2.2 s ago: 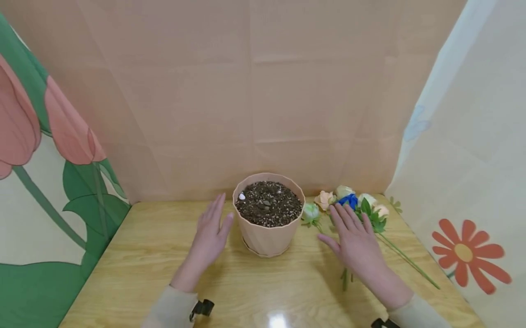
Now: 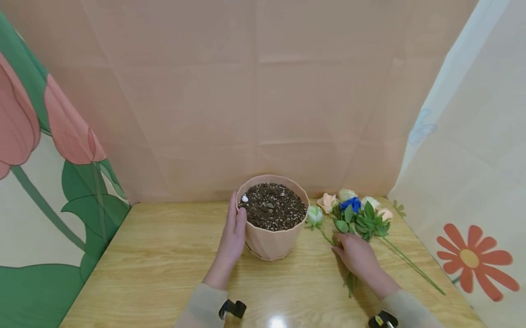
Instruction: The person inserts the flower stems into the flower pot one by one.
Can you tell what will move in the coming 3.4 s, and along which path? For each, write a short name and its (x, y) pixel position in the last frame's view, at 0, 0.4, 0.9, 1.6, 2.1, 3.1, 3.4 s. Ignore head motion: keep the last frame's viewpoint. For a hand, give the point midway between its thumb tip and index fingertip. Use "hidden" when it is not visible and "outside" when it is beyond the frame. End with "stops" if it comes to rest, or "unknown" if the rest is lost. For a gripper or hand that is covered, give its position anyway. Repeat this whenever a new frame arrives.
pale green rose: (315, 216) (313, 216) (313, 200) (331, 177) (351, 146) (303, 104) (288, 107)
right hand: (342, 246) (341, 246) (339, 234) (341, 216) (344, 194) (298, 155) (286, 155)

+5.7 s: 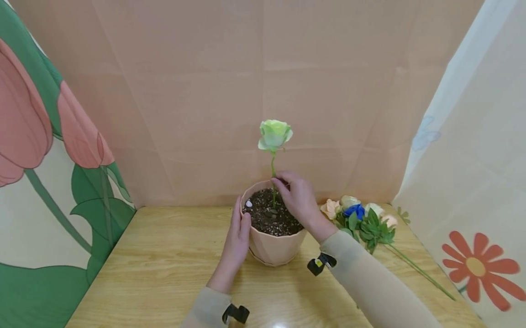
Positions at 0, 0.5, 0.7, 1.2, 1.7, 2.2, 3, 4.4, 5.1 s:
pale green rose: (275, 136) (272, 140) (271, 140) (267, 139) (261, 136) (247, 136) stops
right hand: (282, 181) (281, 183) (281, 183) (279, 184) (279, 181) (294, 182) (354, 204) (365, 243) (400, 243)

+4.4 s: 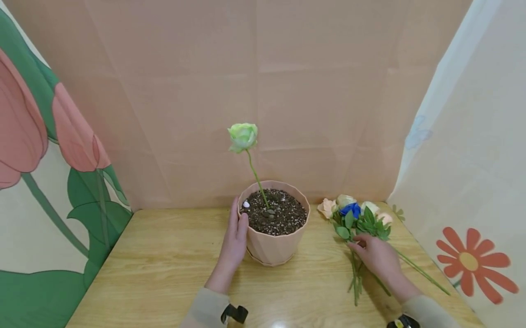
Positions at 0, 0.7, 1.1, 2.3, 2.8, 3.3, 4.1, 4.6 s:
blue rose: (352, 210) (352, 210) (353, 210) (357, 167) (372, 122) (374, 87) (319, 103) (301, 113)
right hand: (361, 242) (395, 241) (405, 246) (393, 217) (370, 188) (343, 164) (295, 167) (287, 175)

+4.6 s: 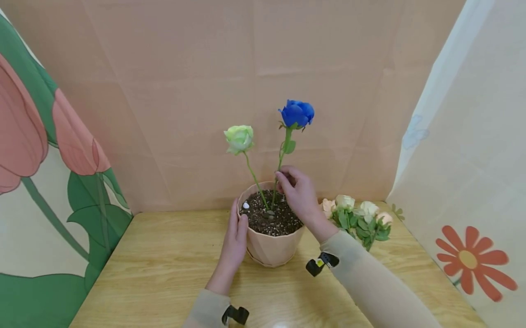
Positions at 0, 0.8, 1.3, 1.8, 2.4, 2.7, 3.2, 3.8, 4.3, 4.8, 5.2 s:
blue rose: (298, 114) (282, 124) (278, 126) (286, 124) (286, 122) (289, 121) (291, 121) stops
right hand: (285, 175) (279, 183) (278, 185) (281, 183) (281, 184) (282, 182) (284, 180) (285, 179) (301, 177) (342, 190) (369, 208)

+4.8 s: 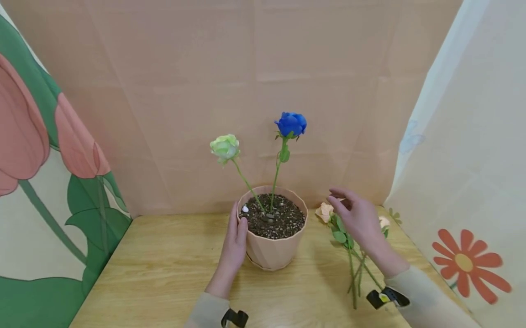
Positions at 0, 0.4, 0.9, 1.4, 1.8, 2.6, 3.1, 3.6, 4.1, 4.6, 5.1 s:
cream white rose: (343, 207) (343, 207) (343, 207) (343, 207) (343, 207) (343, 207) (343, 205) (347, 197) (345, 190) (347, 186) (353, 167)
right hand: (338, 194) (365, 211) (370, 230) (362, 245) (361, 248) (358, 251) (360, 249) (363, 240) (360, 238) (360, 238) (357, 229)

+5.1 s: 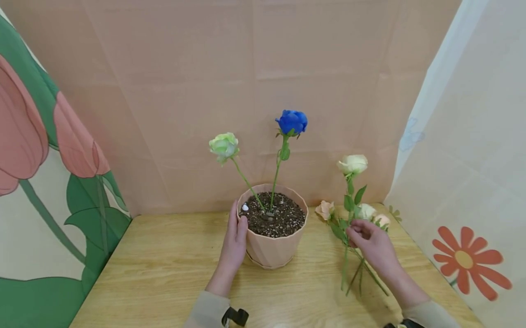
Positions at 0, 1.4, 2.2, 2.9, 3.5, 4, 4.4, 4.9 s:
cream white rose: (353, 165) (356, 69) (300, 100) (295, 107) (296, 108) (289, 111) (285, 117) (288, 116)
right hand: (357, 227) (327, 163) (297, 175) (295, 180) (293, 181) (293, 182) (293, 186) (292, 187)

